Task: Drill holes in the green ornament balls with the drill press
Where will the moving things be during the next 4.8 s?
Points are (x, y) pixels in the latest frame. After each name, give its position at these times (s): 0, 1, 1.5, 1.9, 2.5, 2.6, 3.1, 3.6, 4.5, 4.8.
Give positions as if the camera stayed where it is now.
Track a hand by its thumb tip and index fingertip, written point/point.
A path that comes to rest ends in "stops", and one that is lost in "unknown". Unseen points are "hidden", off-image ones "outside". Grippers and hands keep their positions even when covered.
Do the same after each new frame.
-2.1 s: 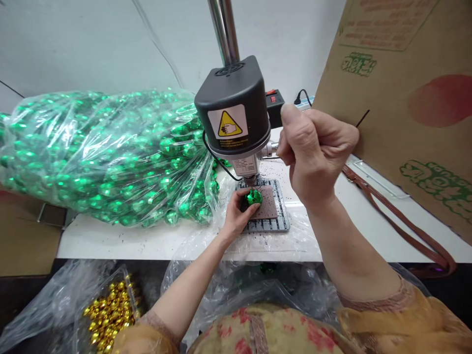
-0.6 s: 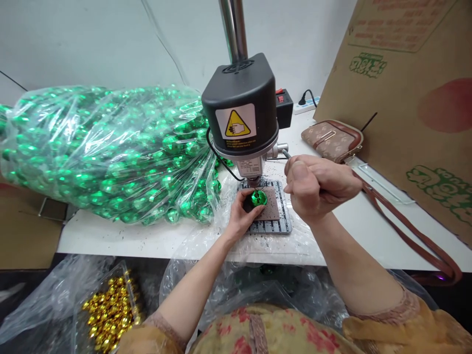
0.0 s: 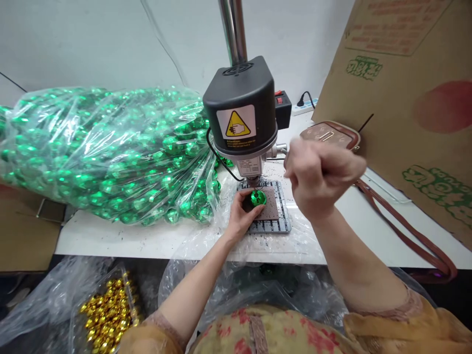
green ornament ball: hidden (213, 175) (222, 179) (239, 195) (253, 194) (254, 196) (258, 199) stops
left hand: (264, 204)/(253, 191) (221, 190)/(226, 186) (227, 179)/(225, 172) (239, 192)/(235, 187) (258, 200)/(249, 188) (260, 201)/(250, 189) (264, 205)/(255, 192) stops
right hand: (289, 143)/(291, 182) (290, 92)/(290, 149) (288, 102)/(291, 154) (291, 103)/(290, 155) (292, 105)/(290, 159) (291, 105)/(291, 158) (290, 100)/(291, 155) (296, 142)/(291, 184) (287, 173)/(298, 201) (283, 180)/(295, 205)

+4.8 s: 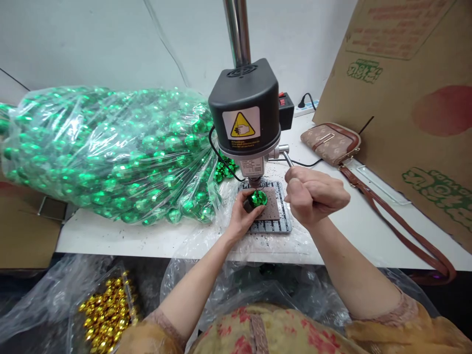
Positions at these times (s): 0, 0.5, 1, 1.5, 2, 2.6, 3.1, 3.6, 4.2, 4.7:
drill press feed lever: (288, 161) (289, 154) (285, 153) (287, 151) (288, 153) (289, 152) (289, 152) (288, 154) (288, 158) (287, 150)
green ornament ball: (259, 199) (262, 234) hidden hidden hidden hidden hidden hidden hidden hidden
green ornament ball: hidden hidden hidden (226, 167) (246, 196) (256, 196) (259, 198) (259, 199) (259, 198) (254, 204)
left hand: (265, 205)/(255, 192) (271, 246)/(265, 227) (242, 211)/(249, 204) (230, 176)/(232, 165) (245, 196)/(239, 188) (259, 198)/(252, 188) (264, 203)/(256, 191) (264, 204)/(256, 191) (265, 204)/(256, 191) (262, 210)/(251, 199)
right hand: (286, 179)/(296, 204) (293, 94)/(294, 148) (298, 101)/(292, 154) (298, 108)/(294, 158) (298, 110)/(292, 160) (298, 112)/(295, 162) (296, 119)/(293, 166) (297, 149)/(296, 187) (290, 170)/(296, 199) (291, 102)/(291, 154)

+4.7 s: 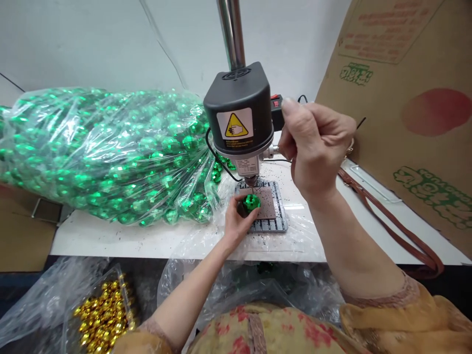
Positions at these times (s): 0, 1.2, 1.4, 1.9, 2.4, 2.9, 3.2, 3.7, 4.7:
green ornament ball: hidden (218, 176) (226, 190) (239, 194) (241, 195) (244, 193) (248, 193) (252, 195) (255, 199)
left hand: (259, 210)/(247, 199) (225, 178)/(222, 169) (221, 183)/(222, 180) (232, 188)/(235, 184) (235, 188)/(236, 183) (245, 191)/(239, 183) (252, 198)/(244, 184) (256, 203)/(249, 187) (261, 206)/(251, 191)
right hand: (280, 105)/(282, 154) (288, 114)/(283, 160) (288, 113)/(284, 159) (290, 118)/(284, 162) (288, 121)/(284, 165) (289, 123)/(284, 165) (289, 124)/(283, 166) (291, 125)/(284, 166) (286, 123)/(284, 167)

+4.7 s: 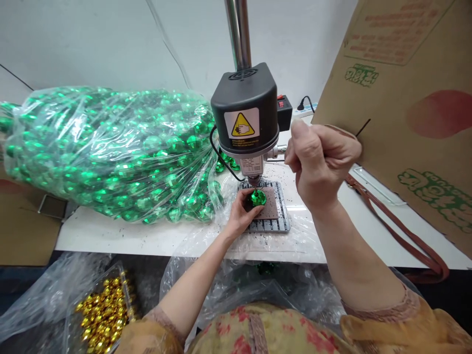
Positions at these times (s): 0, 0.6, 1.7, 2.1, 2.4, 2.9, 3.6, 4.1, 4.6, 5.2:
green ornament ball: (257, 199) (258, 198) (257, 198) (274, 275) (270, 267) hidden hidden hidden hidden hidden
green ornament ball: hidden hidden hidden hidden hidden hidden (221, 184) (242, 196) (248, 197) (256, 197)
left hand: (263, 205)/(254, 191) (264, 206)/(254, 191) (264, 204)/(254, 191) (280, 298)/(285, 277) (263, 255)/(267, 244) unknown
right hand: (293, 123)/(289, 166) (294, 149)/(293, 183) (288, 155)/(291, 187) (293, 104)/(290, 153) (294, 107)/(290, 155) (293, 113)/(288, 157) (294, 118)/(287, 160) (297, 116)/(289, 161) (295, 117)/(292, 163) (292, 119)/(293, 164)

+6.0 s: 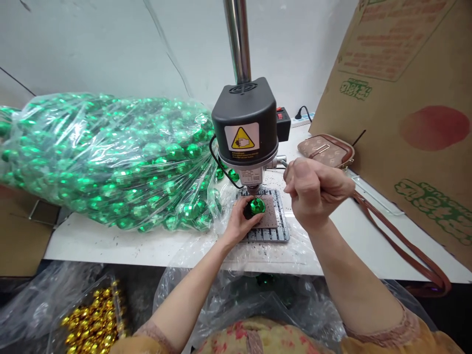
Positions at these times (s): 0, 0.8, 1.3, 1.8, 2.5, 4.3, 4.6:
drill press feed lever: (285, 166) (284, 172) (282, 167) (280, 178) (287, 178) hidden hidden
green ornament ball: (257, 206) (256, 207) (254, 229) hidden hidden hidden hidden
left hand: (263, 212)/(257, 197) (264, 213)/(256, 198) (262, 240)/(252, 222) (258, 293)/(253, 282) (259, 308)/(247, 318) unknown
right hand: (294, 163)/(290, 195) (282, 191)/(294, 215) (290, 112)/(291, 161) (298, 121)/(294, 162) (294, 109)/(292, 157) unknown

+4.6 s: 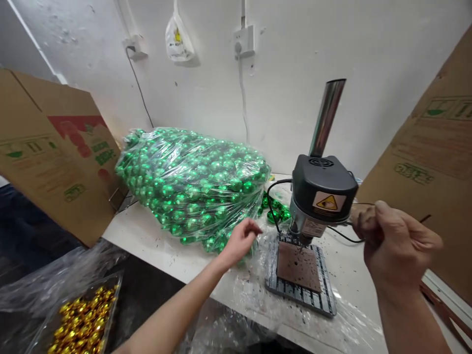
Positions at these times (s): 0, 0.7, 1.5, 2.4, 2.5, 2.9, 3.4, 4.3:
drill press feed lever: hidden (355, 217) (362, 225) (363, 225) (364, 224) (361, 222) (358, 224) (354, 228)
green ornament ball: hidden hidden (288, 248) (297, 254) stops

